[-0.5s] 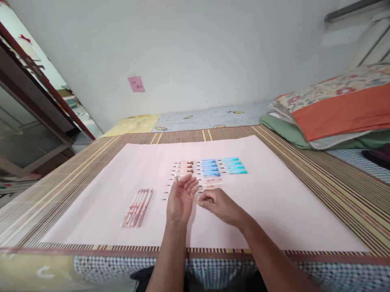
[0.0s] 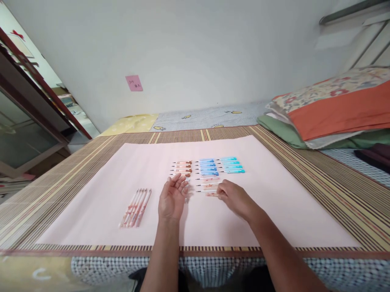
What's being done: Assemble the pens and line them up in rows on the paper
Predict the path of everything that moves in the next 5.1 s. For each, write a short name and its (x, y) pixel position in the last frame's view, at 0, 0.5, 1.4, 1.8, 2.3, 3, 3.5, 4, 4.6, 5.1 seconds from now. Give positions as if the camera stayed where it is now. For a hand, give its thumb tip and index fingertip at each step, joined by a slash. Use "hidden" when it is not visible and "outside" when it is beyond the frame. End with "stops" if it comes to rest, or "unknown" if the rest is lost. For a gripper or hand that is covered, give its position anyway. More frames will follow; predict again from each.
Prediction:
left hand: (170, 176)/(178, 175) (171, 177)/(178, 176) (170, 179)/(175, 177) (170, 179)/(175, 177) (171, 179)/(175, 177) (177, 178)/(172, 191) (187, 245)/(176, 261) outside outside (146, 273)/(151, 260)
right hand: (221, 195)/(222, 199) (221, 192)/(221, 195) (220, 191)/(217, 193) (220, 191)/(217, 193) (220, 191)/(216, 192) (229, 177)/(228, 180) (219, 204)/(224, 212) unknown

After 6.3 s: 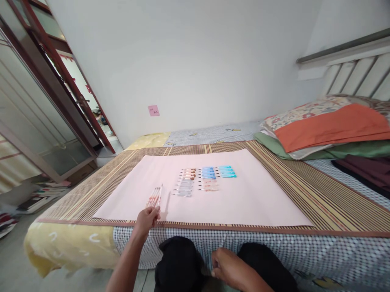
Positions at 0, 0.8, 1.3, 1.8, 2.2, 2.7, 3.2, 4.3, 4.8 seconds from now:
translucent pink patterned pen barrel: (159, 200) (196, 183) (198, 179) (201, 176) (202, 179) (207, 178) stops
left hand: (159, 206)/(158, 215) (208, 183)/(206, 187) (206, 184)/(206, 184) (204, 183)/(203, 185) (197, 179)/(198, 179) (204, 181)/(203, 181) (198, 176)/(202, 182) (198, 176)/(200, 185) (197, 176)/(201, 186)
right hand: (217, 275)/(215, 274) (208, 236)/(208, 241) (201, 182)/(200, 179) (205, 179)/(204, 183) stops

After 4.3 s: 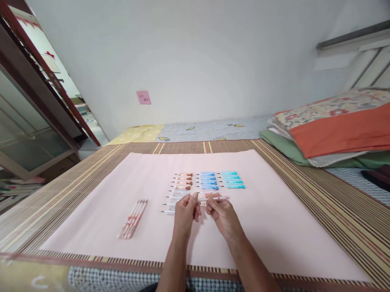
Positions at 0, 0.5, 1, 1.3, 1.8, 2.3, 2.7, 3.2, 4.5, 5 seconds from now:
translucent pink patterned pen barrel: (213, 199) (213, 199) (213, 200) (210, 200) (213, 196) (217, 195) (215, 195) (220, 194) (225, 190) (225, 191)
left hand: (197, 193)/(199, 204) (196, 192)/(200, 204) (195, 193)/(192, 204) (193, 192)/(190, 204) (191, 193)/(188, 200) (188, 191)/(185, 197) (187, 191)/(188, 196) (190, 192)/(189, 195) (193, 196)/(197, 198) (193, 196)/(197, 198)
right hand: (208, 197)/(206, 200) (208, 197)/(206, 198) (211, 198)/(207, 196) (217, 192)/(207, 196) (223, 190)/(217, 194) (228, 187)/(223, 193) (224, 189)/(220, 194) (219, 193)/(221, 191) (225, 188)/(225, 189) (224, 188)/(224, 189)

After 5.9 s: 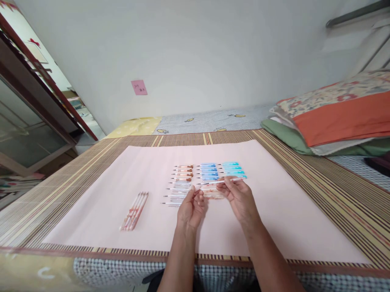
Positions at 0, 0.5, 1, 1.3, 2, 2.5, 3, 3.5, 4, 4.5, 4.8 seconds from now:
translucent pink patterned pen barrel: (225, 181) (225, 181) (227, 181) (225, 182) (221, 182) (215, 187) (221, 187) (204, 202) (197, 212) (202, 217) (203, 218)
white pen refill with dark tip: hidden hidden hidden hidden hidden (198, 189) (194, 190) (187, 185) (196, 190) (199, 198) (215, 185)
left hand: (194, 188)/(198, 189) (194, 188)/(197, 190) (195, 188)/(198, 190) (196, 187)/(198, 189) (190, 185)/(194, 185) (185, 184)/(188, 186) (176, 181)/(177, 189) (175, 182)/(177, 185) (181, 180)/(181, 189) (191, 182)/(189, 192) (195, 184)/(193, 191)
right hand: (225, 178)/(225, 179) (225, 178)/(225, 180) (224, 179)/(224, 180) (226, 177)/(226, 178) (222, 180)/(221, 180) (212, 185)/(212, 185) (217, 183)/(216, 187) (191, 204)/(194, 202) (200, 191)/(206, 200) (207, 199)/(203, 205) (209, 189)/(208, 192)

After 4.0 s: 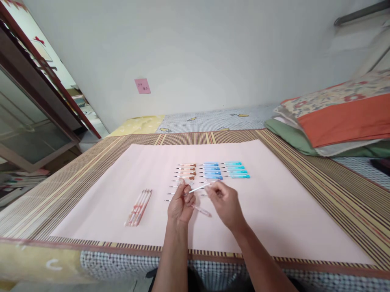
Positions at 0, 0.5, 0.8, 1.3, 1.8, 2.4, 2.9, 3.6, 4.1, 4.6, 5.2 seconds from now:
translucent pink patterned pen barrel: (200, 210) (205, 215) (206, 215) (199, 217) (197, 214) (198, 214) (199, 215) (197, 212) stops
white pen refill with dark tip: (200, 188) (202, 196) (219, 183) (224, 186) (219, 190) (219, 191) (218, 191) (219, 201) (216, 201) stops
left hand: (185, 178)/(185, 187) (195, 180)/(193, 190) (199, 183)/(197, 189) (192, 181)/(194, 186) (186, 184)/(187, 186) stops
right hand: (204, 189)/(210, 198) (210, 197)/(207, 203) (212, 188)/(211, 190) (219, 195)/(217, 192) (225, 203)/(221, 201) (225, 200)/(221, 200) (226, 199)/(221, 200) (223, 202)/(221, 204) (227, 197)/(224, 198) (233, 204)/(232, 207) (229, 202)/(229, 205)

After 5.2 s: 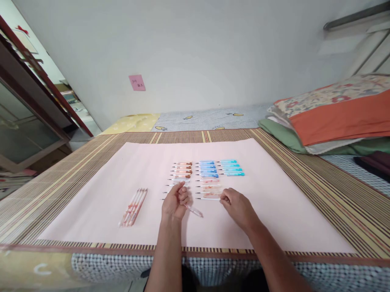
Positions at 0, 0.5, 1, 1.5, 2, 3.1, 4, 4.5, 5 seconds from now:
translucent pink patterned pen barrel: (193, 210) (193, 210) (194, 210) (194, 210) (195, 210) (215, 203) (212, 201) stops
left hand: (183, 182)/(183, 183) (183, 182)/(183, 183) (182, 183)/(183, 183) (183, 182)/(184, 184) (184, 182)/(184, 184) (178, 179)/(182, 179) (182, 181)/(184, 180) (187, 182)/(188, 184) (198, 187)/(198, 192)
right hand: (225, 200)/(224, 203) (221, 201)/(220, 202) (213, 206)/(210, 206) (212, 206)/(209, 203) (207, 207)/(205, 207) (220, 202)/(218, 206) (219, 199)/(215, 202) (224, 200)/(220, 200) (223, 200)/(220, 203)

